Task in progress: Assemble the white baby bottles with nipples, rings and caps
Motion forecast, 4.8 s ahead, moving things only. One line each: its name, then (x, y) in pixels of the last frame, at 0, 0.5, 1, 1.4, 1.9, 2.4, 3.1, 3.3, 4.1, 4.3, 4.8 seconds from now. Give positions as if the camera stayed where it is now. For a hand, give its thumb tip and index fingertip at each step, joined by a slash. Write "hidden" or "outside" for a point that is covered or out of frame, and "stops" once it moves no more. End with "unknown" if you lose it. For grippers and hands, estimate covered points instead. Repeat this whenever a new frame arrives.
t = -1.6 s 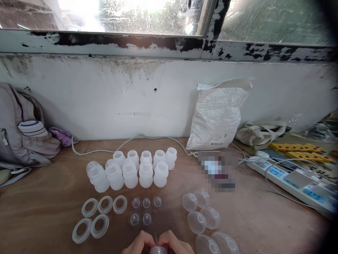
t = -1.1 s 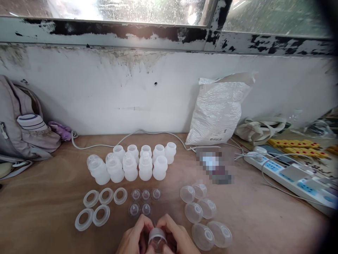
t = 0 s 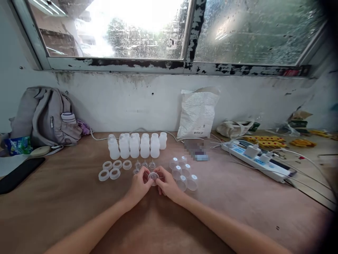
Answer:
translucent screw ring with clear nipple: (153, 178) (153, 183) (152, 187) (149, 180) (149, 180) (150, 179) (152, 183) (154, 186) (156, 188) (152, 185) (152, 177)
white baby bottle: (155, 149) (155, 149) (155, 149) (155, 149) (155, 149) (155, 149) (155, 149) (155, 149) (159, 152) (161, 157) (152, 192)
left hand: (152, 177)/(150, 177) (153, 179)/(151, 180) (151, 185)/(149, 184) (154, 175)/(147, 177) (154, 177)/(151, 179) (150, 173)/(154, 174) (157, 186)/(157, 182) (158, 189)/(159, 183) (157, 189)/(158, 182) (151, 184)/(152, 178) (153, 179)/(154, 172)
right hand: (154, 178)/(153, 176) (153, 179)/(155, 181) (154, 185)/(153, 185) (157, 171)/(154, 175) (154, 174)/(156, 183) (155, 171)/(158, 184) (157, 175)/(166, 187) (154, 175)/(165, 184) (160, 144)/(161, 145) (161, 151)/(162, 145) (152, 192)/(150, 170)

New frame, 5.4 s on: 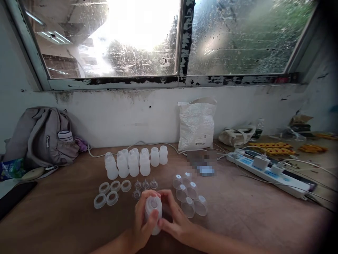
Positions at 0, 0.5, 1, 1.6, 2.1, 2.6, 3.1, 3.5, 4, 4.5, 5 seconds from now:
translucent screw ring with clear nipple: (153, 206) (161, 205) (167, 192) (170, 195) (169, 196) (170, 197) (169, 198) (162, 190) (158, 191) (148, 169) (146, 181)
white baby bottle: (154, 223) (158, 217) (159, 213) (158, 218) (157, 218) (158, 220) (158, 220) (159, 219) (156, 228) (146, 186) (145, 196)
left hand: (155, 209)/(158, 199) (171, 229)/(164, 200) (171, 221)/(169, 207) (167, 225)/(169, 219) (167, 223)/(167, 218) (167, 224)/(167, 220) (168, 225)/(167, 220) (165, 215)/(170, 209) (163, 222)/(168, 215) (155, 192)/(151, 178) (153, 198)/(147, 181)
right hand: (158, 225)/(157, 197) (154, 213)/(156, 199) (169, 202)/(163, 190) (176, 203)/(164, 198) (170, 193)/(167, 189) (173, 190)/(176, 190) (172, 187)/(178, 191) (161, 195)/(152, 177) (148, 200)/(146, 194) (138, 173)/(141, 171) (142, 188)/(144, 179)

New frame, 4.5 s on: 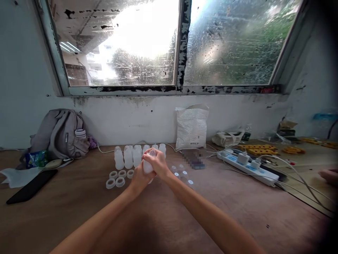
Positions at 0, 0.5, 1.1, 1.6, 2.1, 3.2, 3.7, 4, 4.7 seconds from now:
translucent screw ring with clear nipple: (151, 154) (149, 163) (158, 151) (156, 152) (151, 175) (156, 184) (156, 188) (157, 190) (157, 194)
white baby bottle: (148, 168) (147, 175) (156, 160) (155, 160) (142, 187) (142, 191) (142, 192) (142, 193) (143, 197)
clear dome bottle cap: (180, 190) (180, 190) (180, 190) (180, 190) (180, 190) (163, 182) (161, 187) (163, 189) (163, 193)
left hand: (155, 171)/(152, 163) (153, 177)/(148, 166) (129, 179)/(130, 177) (127, 182)/(127, 175) (147, 194)/(143, 179) (142, 192)/(141, 187) (144, 194)/(143, 189) (144, 196)/(143, 191) (146, 203)/(143, 194)
right hand: (143, 156)/(145, 155) (146, 166)/(147, 163) (155, 155)/(156, 150) (154, 155)/(156, 149) (153, 181)/(153, 171) (165, 173)/(169, 181) (164, 181)/(160, 184) (164, 189)/(160, 186) (164, 192)/(159, 191)

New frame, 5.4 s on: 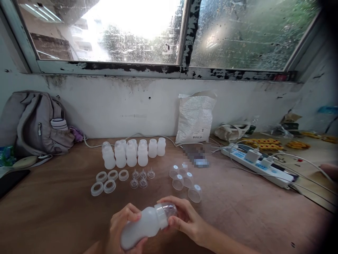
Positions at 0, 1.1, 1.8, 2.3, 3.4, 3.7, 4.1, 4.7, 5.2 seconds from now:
translucent screw ring with clear nipple: (161, 216) (154, 145) stops
white baby bottle: (140, 229) (153, 156) stops
clear dome bottle cap: (168, 213) (154, 141) stops
translucent screw ring: (109, 186) (109, 186) (108, 187) (122, 189) (146, 197) (148, 190) (151, 185) (151, 187) (150, 191)
clear silicone nipple: (143, 183) (143, 183) (143, 183) (142, 197) (147, 193) (149, 189) (151, 186) (151, 188) (150, 192)
left hand: (143, 234)/(139, 218) (116, 183)/(117, 177) (115, 185)/(114, 177) (128, 191)/(125, 184) (145, 185)/(143, 191) (147, 178)/(147, 181) (150, 186)/(150, 184) (149, 191)/(151, 184) (147, 194)/(150, 189)
right hand: (170, 222)/(159, 206) (153, 148)/(156, 142) (148, 171)/(147, 171) (144, 201)/(144, 193) (152, 190)/(149, 189) (153, 188)/(152, 186) (154, 182)/(154, 182) (153, 189)/(151, 182) (152, 192)/(151, 187)

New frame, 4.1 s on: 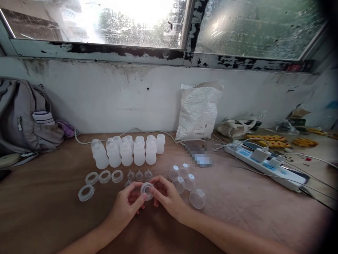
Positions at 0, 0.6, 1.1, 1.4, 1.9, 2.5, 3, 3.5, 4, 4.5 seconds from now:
translucent screw ring: (147, 191) (147, 193) (146, 198) (145, 196) (146, 199) (146, 203) (146, 204) (147, 199) (147, 201) (140, 202)
clear silicone nipple: (148, 191) (147, 193) (146, 198) (145, 197) (146, 199) (146, 204) (146, 205) (147, 201) (147, 203) (143, 200)
left hand: (146, 192)/(146, 188) (145, 197)/(147, 189) (142, 200)/(147, 195) (143, 198)/(145, 193) (144, 200)/(146, 198) (147, 195)/(146, 201) (147, 199)/(144, 202) (145, 201)/(145, 197) (142, 204)/(146, 199) (141, 199)/(141, 197)
right hand: (150, 188)/(151, 186) (149, 195)/(147, 187) (149, 199)/(147, 193) (149, 198)/(146, 192) (150, 201)/(149, 197) (147, 196)/(150, 201) (149, 200)/(149, 200) (151, 202)/(149, 197) (152, 205)/(148, 198) (149, 193)/(147, 192)

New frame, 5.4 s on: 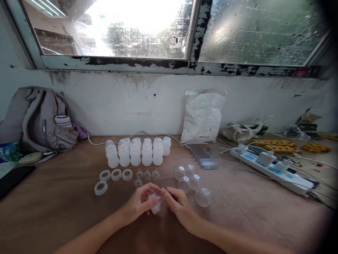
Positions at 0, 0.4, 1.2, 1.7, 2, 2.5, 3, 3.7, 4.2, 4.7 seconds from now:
white baby bottle: (166, 146) (166, 146) (167, 148) (170, 164) (159, 204) (158, 205) (159, 200) (156, 202) (156, 204) (157, 206)
translucent screw ring: (154, 204) (161, 196) (148, 196) (143, 191) (146, 186) (158, 187) (162, 187) (170, 186) (171, 189) (173, 194)
clear silicone nipple: (158, 200) (161, 191) (149, 192) (143, 186) (146, 181) (159, 182) (163, 181) (175, 182) (177, 185) (179, 190)
left hand: (158, 198)/(161, 195) (157, 196)/(158, 191) (155, 194)/(157, 193) (149, 190)/(147, 182) (152, 188)/(147, 177) (164, 194)/(159, 180) (170, 212)/(166, 183) (163, 202)/(164, 190) (166, 205)/(167, 192) (167, 208)/(168, 196)
right hand: (162, 189)/(172, 204) (157, 178)/(172, 188) (168, 147)/(167, 142) (174, 158)/(180, 148) (159, 201)/(163, 182) (171, 198)/(168, 175) (167, 194)/(163, 183) (177, 182)/(172, 174) (178, 180)/(181, 185) (178, 184)/(185, 190)

